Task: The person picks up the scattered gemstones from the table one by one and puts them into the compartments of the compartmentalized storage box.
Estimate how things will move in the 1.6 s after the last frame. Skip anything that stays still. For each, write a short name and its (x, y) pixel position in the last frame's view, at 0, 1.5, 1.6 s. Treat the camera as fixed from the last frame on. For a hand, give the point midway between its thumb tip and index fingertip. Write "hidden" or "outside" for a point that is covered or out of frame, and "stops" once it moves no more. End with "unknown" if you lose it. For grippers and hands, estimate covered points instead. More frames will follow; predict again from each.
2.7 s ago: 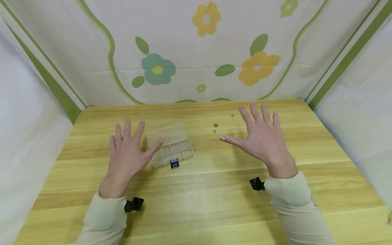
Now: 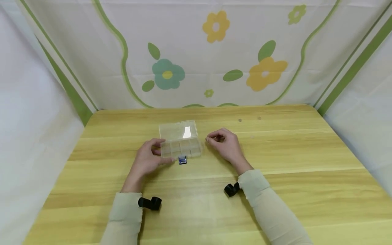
small pale gemstone: (206, 140) (198, 148) (199, 148)
right hand: (207, 139) (199, 147) (198, 147)

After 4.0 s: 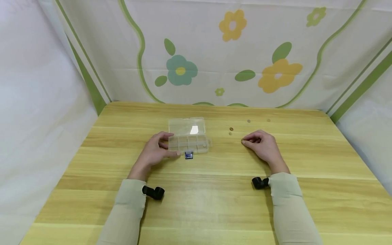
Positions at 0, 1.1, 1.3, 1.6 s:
small amber gemstone: (242, 141) (233, 134) (228, 134) (220, 136)
right hand: (244, 141) (234, 135) (229, 135) (221, 136)

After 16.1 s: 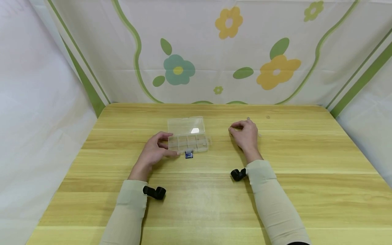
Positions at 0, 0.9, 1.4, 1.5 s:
dark brown gemstone: (230, 128) (224, 126) (217, 129) (216, 129)
right hand: (232, 127) (226, 125) (218, 129) (217, 129)

